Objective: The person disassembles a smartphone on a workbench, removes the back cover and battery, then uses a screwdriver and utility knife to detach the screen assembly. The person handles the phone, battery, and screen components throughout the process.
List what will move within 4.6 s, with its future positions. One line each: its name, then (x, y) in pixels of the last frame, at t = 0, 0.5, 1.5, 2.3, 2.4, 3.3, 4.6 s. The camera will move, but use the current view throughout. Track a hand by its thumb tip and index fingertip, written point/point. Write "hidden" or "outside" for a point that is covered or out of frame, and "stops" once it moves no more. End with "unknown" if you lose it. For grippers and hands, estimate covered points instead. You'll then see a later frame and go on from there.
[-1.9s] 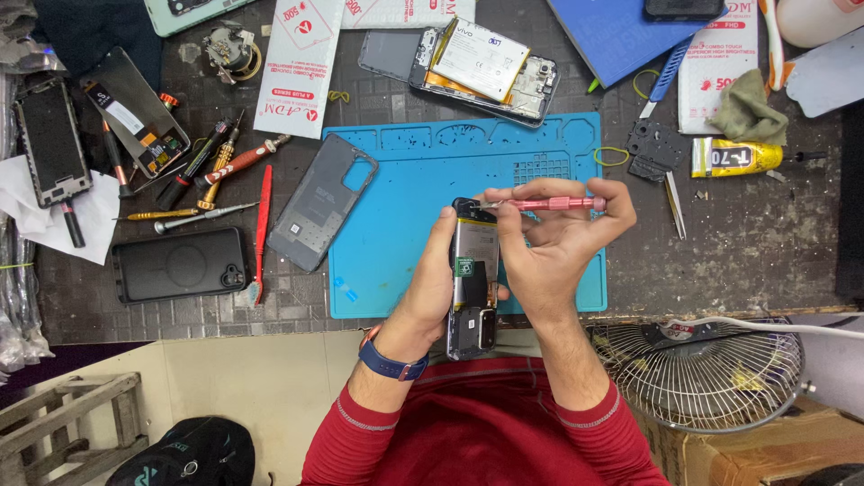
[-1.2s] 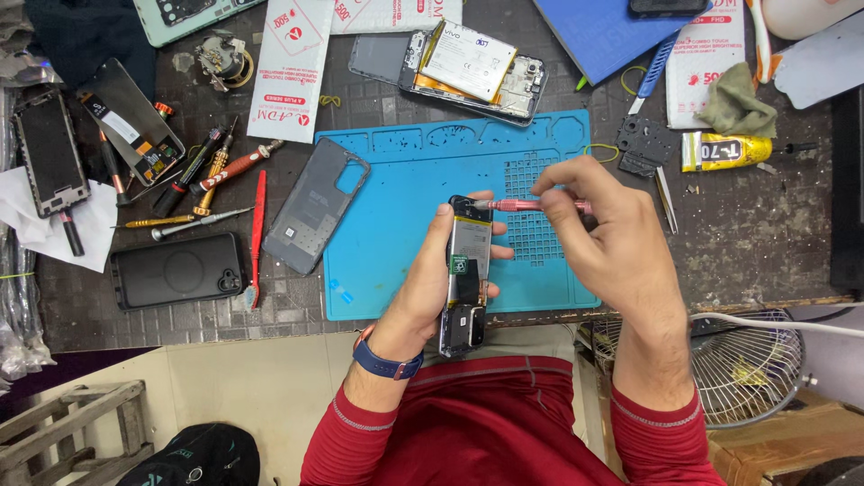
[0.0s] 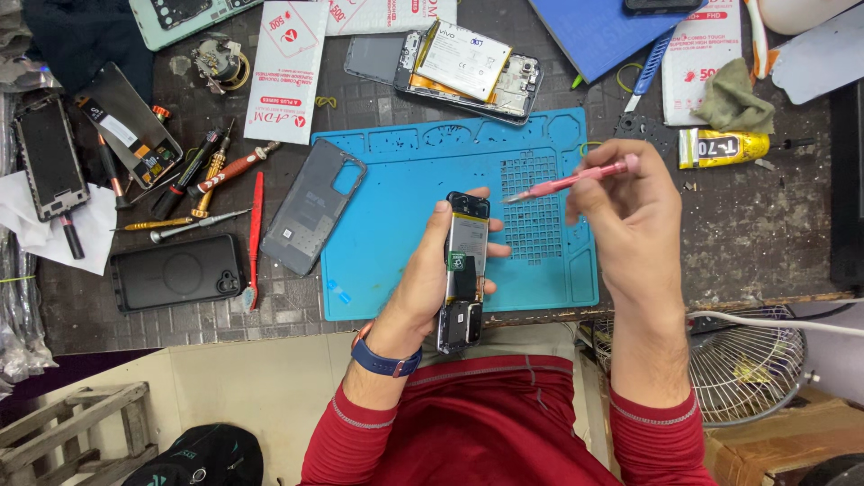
black smartphone with exposed battery: (463, 273) (425, 210) (452, 200) (468, 209) (469, 209) (471, 209) (431, 236)
pink precision screwdriver: (572, 180) (654, 205) (646, 210) (538, 193) (538, 192) (531, 183) (622, 208)
left hand: (438, 204)/(485, 192) (468, 231)/(482, 155) (462, 212)/(469, 137) (475, 223)/(479, 149) (475, 223)/(479, 149) (482, 219)/(484, 156) (429, 197)/(447, 149)
right hand: (575, 175)/(588, 157) (676, 193)/(678, 181) (609, 207)/(602, 203) (494, 192)/(498, 187) (495, 191)/(499, 188) (493, 190)/(505, 193) (596, 207)/(605, 202)

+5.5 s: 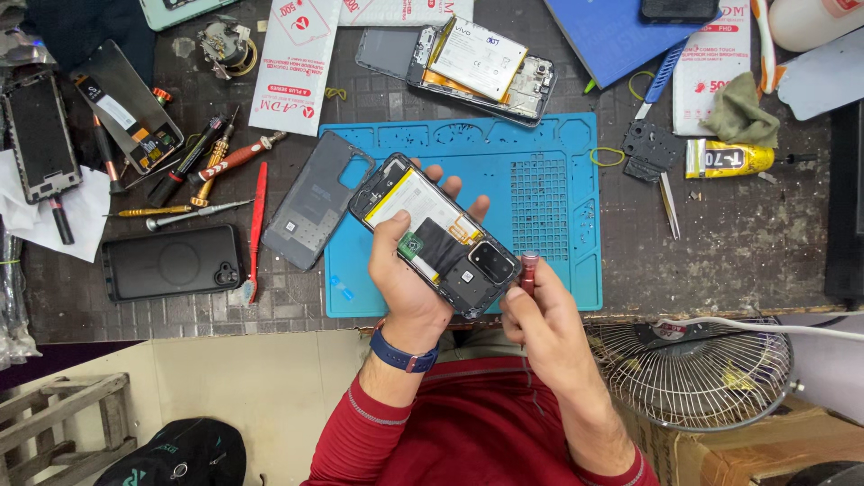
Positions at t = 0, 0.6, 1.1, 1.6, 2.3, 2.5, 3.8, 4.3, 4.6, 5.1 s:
black smartphone with exposed battery: (435, 235) (429, 233) (425, 230) (425, 231) (488, 261) (473, 277) (478, 265) stops
pink precision screwdriver: (528, 279) (525, 281) (519, 288) (521, 288) (591, 213) (560, 209) (508, 226) stops
left hand: (401, 213)/(414, 165) (397, 216)/(405, 163) (399, 220)/(398, 162) (401, 225)/(397, 163) (393, 188)/(465, 243) (451, 203)/(520, 230) (466, 208)/(520, 236) stops
right hand: (513, 290)/(501, 281) (508, 294)/(503, 291) (486, 298)/(491, 282) (483, 297)/(494, 287) (574, 214)/(551, 209) (545, 214)/(525, 214) (498, 232)/(503, 190) (498, 232)/(504, 196) (495, 237)/(496, 192) (492, 232)/(498, 190)

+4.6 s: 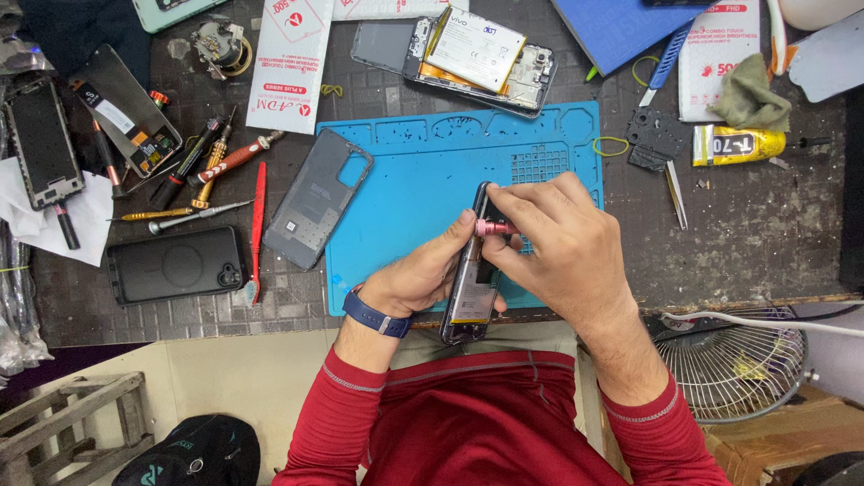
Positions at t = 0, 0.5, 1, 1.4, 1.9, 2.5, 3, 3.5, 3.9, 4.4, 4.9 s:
black smartphone with exposed battery: (475, 265) (475, 264) (477, 263) (472, 255) (474, 261) (474, 260) (471, 259) (459, 262) (467, 280) (473, 222) (435, 211)
pink precision screwdriver: (499, 228) (499, 228) (506, 225) (680, 185) (722, 194) (718, 200) (717, 199) (720, 209) stops
left hand: (463, 211)/(515, 237) (461, 210)/(514, 235) (466, 209)/(518, 229) (450, 190)/(521, 212) (449, 188)/(527, 217) (448, 190)/(523, 216) (449, 190)/(520, 219) (453, 201)/(486, 237) (478, 222)/(502, 240) (364, 181)/(483, 189) (439, 200)/(445, 194)
right hand: (491, 235)/(491, 190) (488, 231)/(493, 188) (499, 228)/(497, 185) (684, 210)/(679, 171) (726, 227)/(722, 189) (720, 222)/(717, 193) (719, 225)/(731, 200) (670, 215)/(702, 190) (500, 277)/(482, 274) (489, 260)/(516, 243) (485, 268)/(467, 252)

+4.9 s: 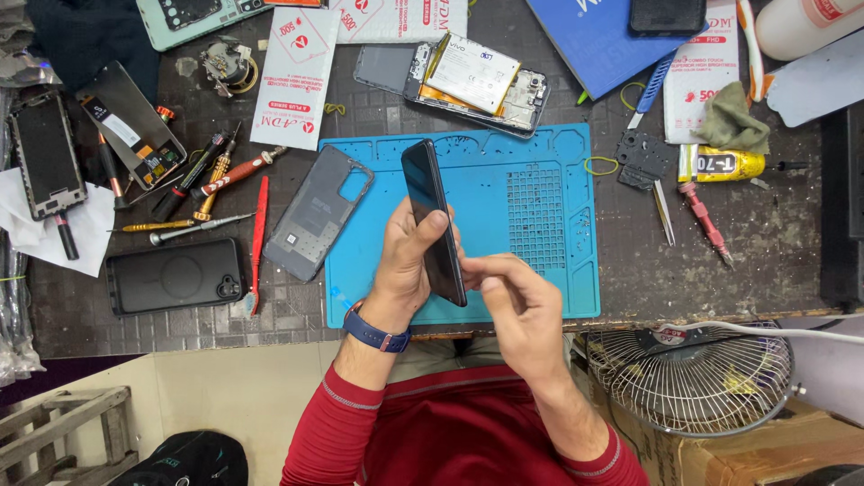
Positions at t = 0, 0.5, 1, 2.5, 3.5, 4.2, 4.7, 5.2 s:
black smartphone with exposed battery: (435, 223) (441, 227) (445, 228) (453, 219) (458, 215) (468, 215) stops
left hand: (439, 212)/(444, 206) (466, 224)/(454, 190) (475, 229)/(458, 188) (490, 222)/(461, 191) (494, 211)/(461, 194) (503, 206)/(468, 193) stops
right hand: (483, 278)/(466, 262) (483, 287)/(479, 279) (484, 289)/(480, 282) (497, 276)/(499, 266) (498, 270)/(499, 265) (512, 258)/(507, 261) (521, 258)/(519, 262) (535, 256)/(528, 257)

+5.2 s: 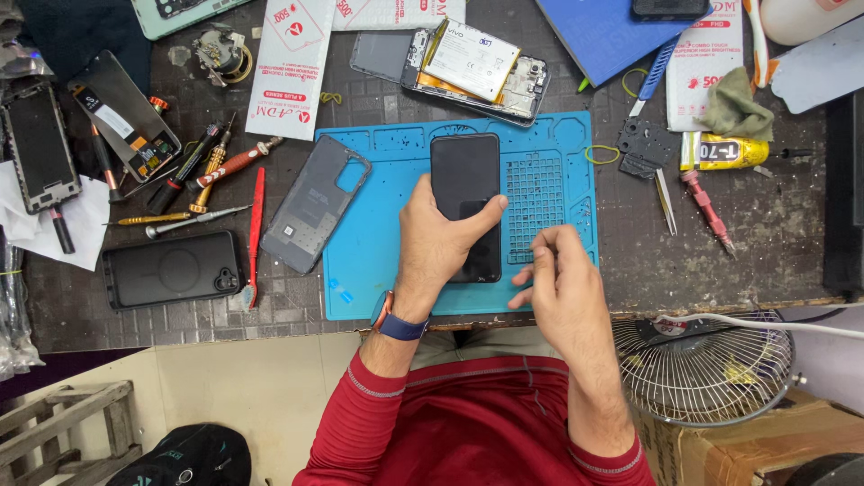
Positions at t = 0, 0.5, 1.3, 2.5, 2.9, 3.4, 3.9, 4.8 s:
black smartphone with exposed battery: (466, 208) (465, 209) (436, 209) (444, 216) (442, 213) (444, 214) (450, 219) (462, 226)
small black SIM tray: hidden (582, 200) (575, 167) stops
left hand: (501, 199)/(468, 181) (501, 204)/(470, 181) (462, 205)/(454, 176) (482, 218)/(461, 184) (482, 216)/(459, 177) (481, 214)/(460, 176) (476, 209)/(466, 182) (483, 224)/(476, 184)
right hand: (535, 248)/(528, 250) (604, 192)/(611, 194) (581, 177)/(591, 182) (485, 282)/(479, 264) (481, 279)/(475, 261) (483, 264)/(477, 249) (487, 253)/(482, 244) (500, 226)/(497, 203)

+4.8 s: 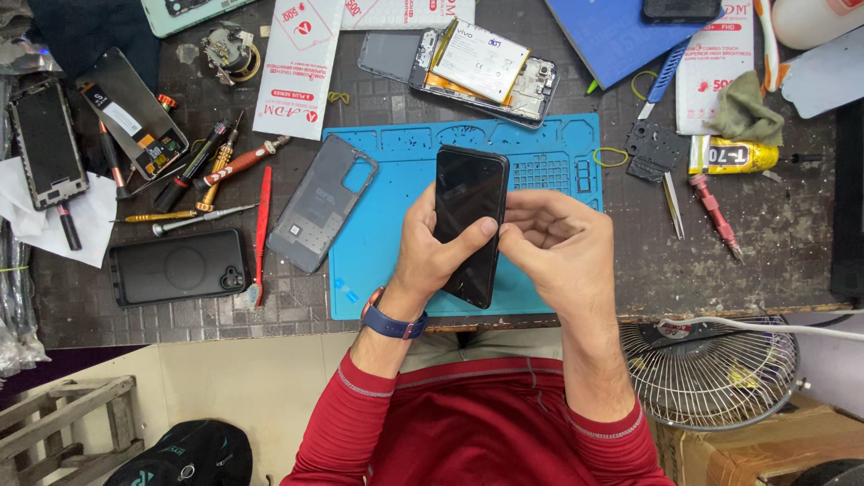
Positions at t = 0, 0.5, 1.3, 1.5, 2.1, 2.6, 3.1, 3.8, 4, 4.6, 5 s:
black smartphone with exposed battery: (468, 225) (477, 229) (482, 234) (484, 238) (495, 234) (476, 236) (473, 235) (472, 231) (471, 230) (473, 231) (491, 204)
left hand: (489, 223)/(483, 184) (509, 248)/(494, 187) (513, 262)/(502, 196) (512, 268)/(503, 205) (516, 266)/(495, 205) (497, 259)/(503, 220) (483, 260)/(504, 228) (487, 245)/(513, 234) (497, 247)/(513, 237) (489, 247)/(519, 213) (458, 223)/(379, 149)
right hand: (507, 226)/(503, 203) (517, 207)/(516, 185) (533, 187)/(525, 176) (536, 194)/(527, 188) (555, 236)/(538, 202) (535, 278)/(536, 255) (538, 270)/(543, 252) (544, 269)/(542, 252) (540, 272)/(537, 253) (498, 277)/(515, 242) (508, 247)/(530, 243)

